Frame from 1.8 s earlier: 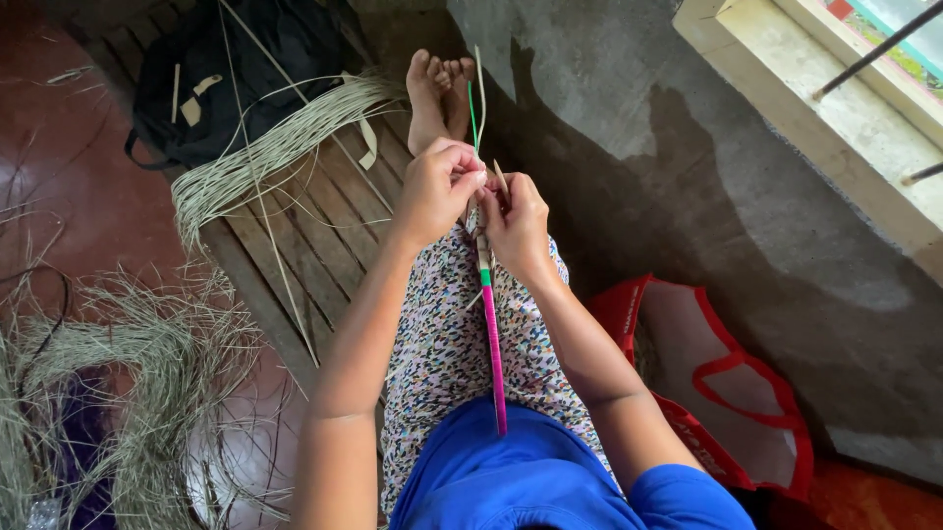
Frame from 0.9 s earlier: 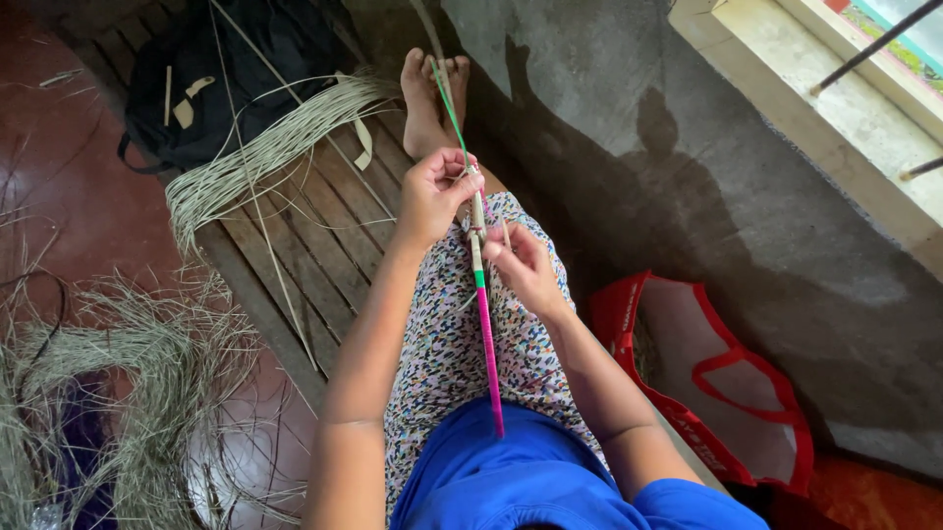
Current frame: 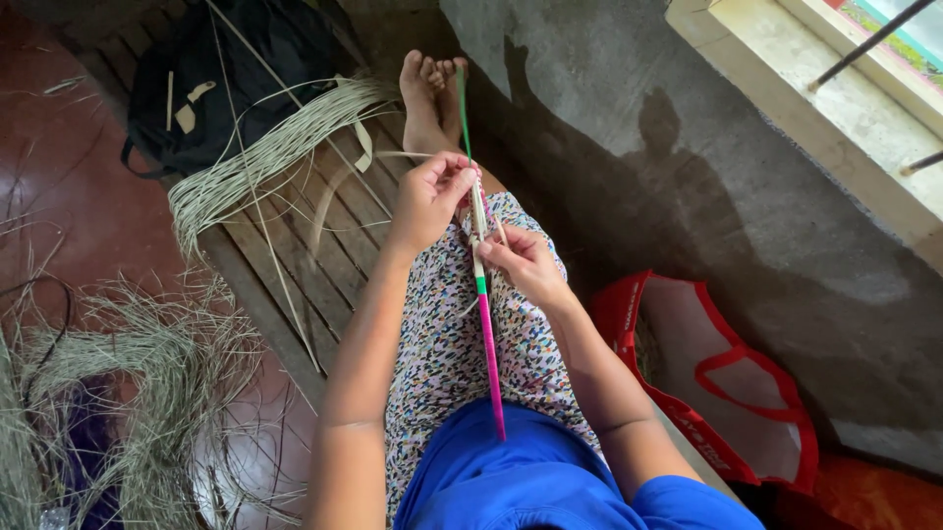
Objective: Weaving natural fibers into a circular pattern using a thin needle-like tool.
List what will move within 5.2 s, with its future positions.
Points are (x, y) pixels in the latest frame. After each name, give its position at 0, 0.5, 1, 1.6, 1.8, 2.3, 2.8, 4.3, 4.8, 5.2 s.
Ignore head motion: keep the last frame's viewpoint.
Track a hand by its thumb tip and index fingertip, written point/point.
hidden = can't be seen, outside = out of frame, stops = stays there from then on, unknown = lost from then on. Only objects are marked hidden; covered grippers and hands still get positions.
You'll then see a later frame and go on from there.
thin wooden needle tool: (501, 231) (500, 205) (505, 221) (492, 197) (494, 194) hidden hidden hidden hidden hidden
left hand: (477, 171)/(476, 166) (472, 168)/(473, 167) (476, 179)/(482, 169) (475, 165)/(473, 167) (477, 164)/(476, 167) (476, 166)/(475, 167) (477, 167)/(476, 169) (505, 290)/(493, 295) (487, 218)/(481, 219) (465, 167)/(458, 171)
right hand: (479, 243)/(480, 250) (477, 213)/(479, 219) (481, 228)/(487, 233) (498, 206)/(497, 206) (498, 208)/(497, 216) (483, 212)/(486, 228) (483, 214)/(489, 231) (485, 207)/(489, 220) stops

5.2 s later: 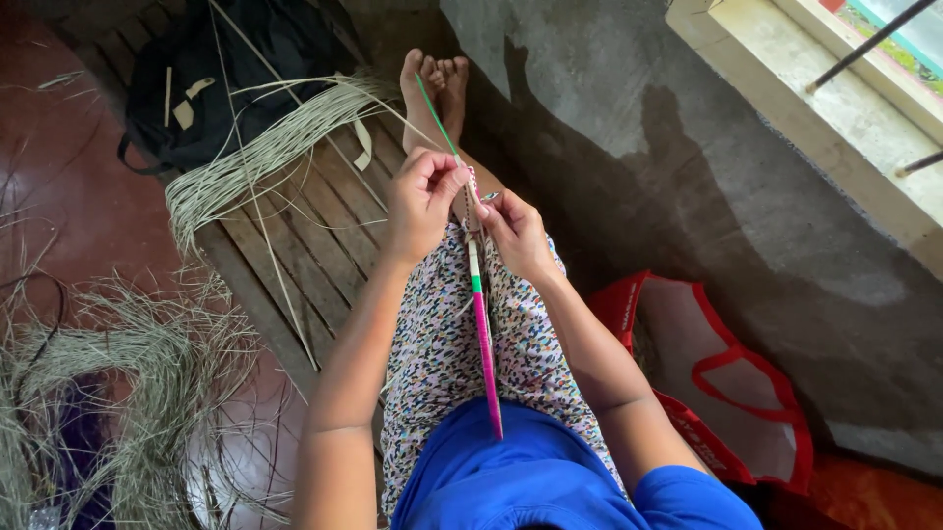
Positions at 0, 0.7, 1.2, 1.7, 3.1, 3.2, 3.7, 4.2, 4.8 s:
left hand: (466, 166)/(459, 170) (471, 167)/(461, 172) (465, 165)/(455, 173) (474, 172)/(461, 177) (490, 229)/(475, 227) (488, 251)/(478, 247) (484, 259)/(475, 254) (498, 191)/(489, 166) (488, 179)/(477, 170)
right hand: (477, 208)/(483, 221) (481, 209)/(486, 224) (484, 218)/(487, 235) (487, 223)/(491, 240) (491, 181)/(484, 173) (489, 182)/(487, 176) (472, 224)/(476, 227) (484, 232)/(493, 245) (539, 195)/(540, 192)

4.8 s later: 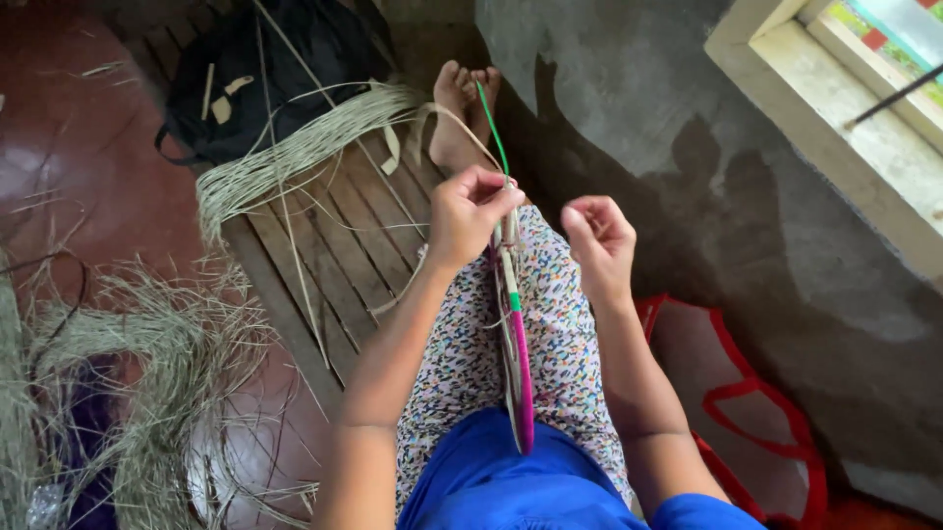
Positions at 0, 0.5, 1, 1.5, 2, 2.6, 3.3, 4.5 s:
round magenta and cream woven fan: (511, 317) (520, 325) (522, 323) (529, 320) (528, 318) (535, 317) (549, 312) (548, 317)
thin wooden needle tool: hidden (541, 224) (611, 167) (619, 181) (627, 194) (565, 222) hidden hidden
left hand: (519, 192)/(509, 182) (520, 209)/(528, 192) (506, 209)/(533, 198) (530, 211)/(550, 186) (537, 189)/(534, 188) (555, 181)/(551, 183) (585, 166)/(581, 173) (578, 177)/(570, 178)
right hand: (569, 211)/(570, 208) (529, 195)/(520, 176) (567, 169)/(566, 171) (546, 203)/(553, 194) (633, 206)/(621, 204) (563, 237)/(558, 239) (578, 217)/(577, 240) (578, 209)/(581, 235)

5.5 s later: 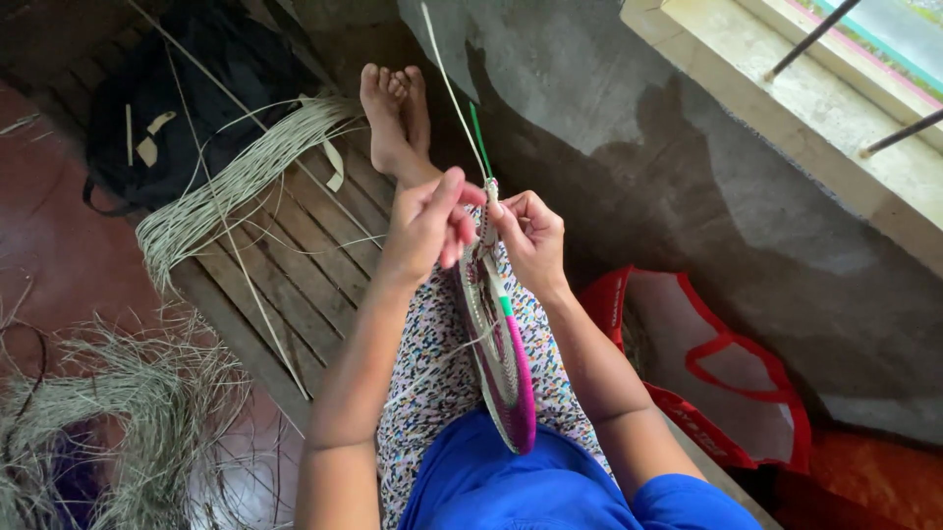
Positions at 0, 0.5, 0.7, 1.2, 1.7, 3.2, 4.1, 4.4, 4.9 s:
round magenta and cream woven fan: (495, 321) (497, 323) (493, 323) (492, 321) (491, 322) (493, 324) (481, 324) (479, 320) (442, 312)
thin wooden needle tool: hidden hidden hidden hidden hidden (509, 208) (504, 214) (493, 196) (453, 178)
left hand: (457, 170)/(486, 197) (487, 261)/(485, 251) (484, 231)/(483, 225) (472, 170)/(468, 173) (473, 167)/(467, 170) (492, 256)/(487, 254) (368, 223)/(364, 221) (409, 332)/(384, 322) (452, 357)/(418, 323)
right hand: (495, 204)/(506, 227) (493, 203)/(506, 226) (488, 204)/(501, 227) (490, 205)/(503, 228) (491, 207)/(501, 231) (510, 215)/(507, 246) (507, 220)/(501, 245) (496, 210)/(492, 232) (459, 199)/(455, 221)

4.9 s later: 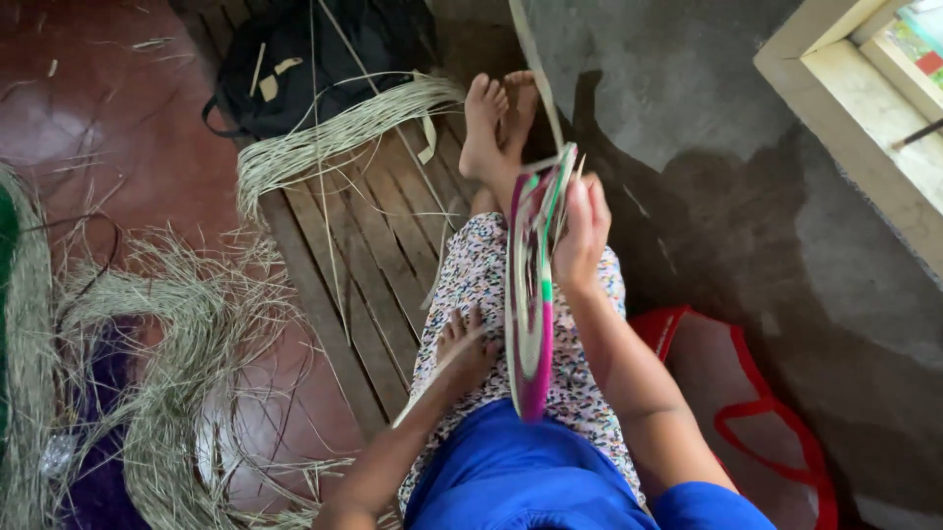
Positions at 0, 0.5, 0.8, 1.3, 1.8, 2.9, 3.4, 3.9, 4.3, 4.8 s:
round magenta and cream woven fan: (532, 289) (528, 269) (549, 265) (576, 264) (562, 316) (528, 317) (541, 323) (552, 321) (561, 308) (554, 320)
thin wooden needle tool: (579, 168) hidden hidden hidden (555, 175) (548, 193) (561, 200) (611, 226) hidden hidden
left hand: (500, 345)/(475, 306) (496, 243)/(498, 220) (521, 241)/(516, 217) (444, 285)/(431, 256) (539, 218)/(533, 200) (518, 235)/(526, 213) (551, 235)/(549, 205) (573, 201)/(576, 203) (588, 166)/(584, 169) (567, 157)/(563, 171)
right hand: (579, 188)/(568, 208) (559, 135)/(542, 137) (600, 144)/(589, 147) (621, 126)/(609, 145) (558, 185)/(549, 213) (549, 206)/(540, 206) (565, 211)/(553, 211) (607, 234)/(594, 241) (585, 207)/(580, 231) (570, 208)/(571, 229)

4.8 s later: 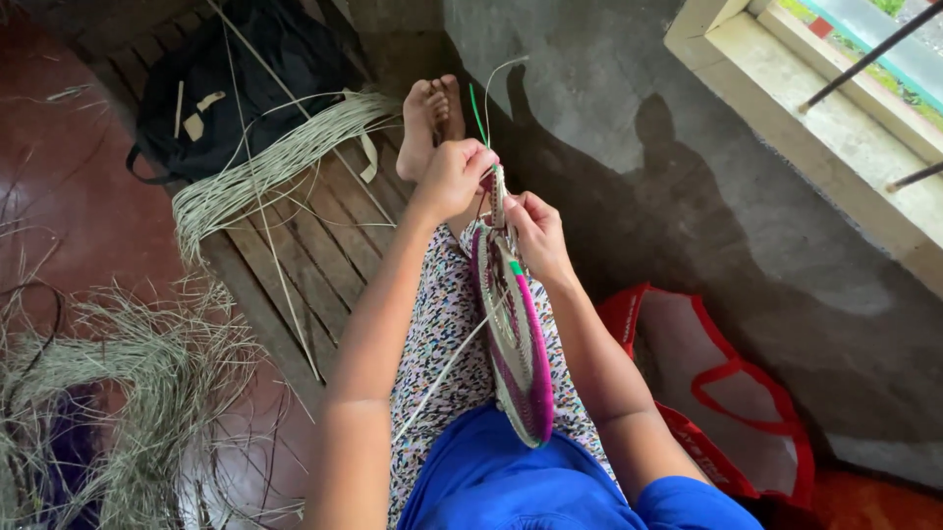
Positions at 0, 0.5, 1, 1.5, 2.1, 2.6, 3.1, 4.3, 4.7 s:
round magenta and cream woven fan: (510, 317) (514, 312) (498, 316) (498, 315) (497, 313) (497, 313) (497, 315) (492, 309) (489, 309)
left hand: (495, 153)/(494, 168) (504, 164)/(500, 167) (367, 111)/(317, 73) (479, 178)/(475, 161) (479, 163)/(480, 162) (481, 165)/(478, 165) (479, 170)/(479, 165) (468, 173)/(472, 163) (468, 171)/(469, 163)
right hand: (507, 203)/(512, 224) (508, 199)/(511, 220) (487, 202)/(494, 226) (483, 207)/(485, 223) (482, 204)/(483, 220) (485, 203)/(488, 219) (483, 204)/(489, 221) (479, 194)/(480, 203) (473, 190)/(478, 205)

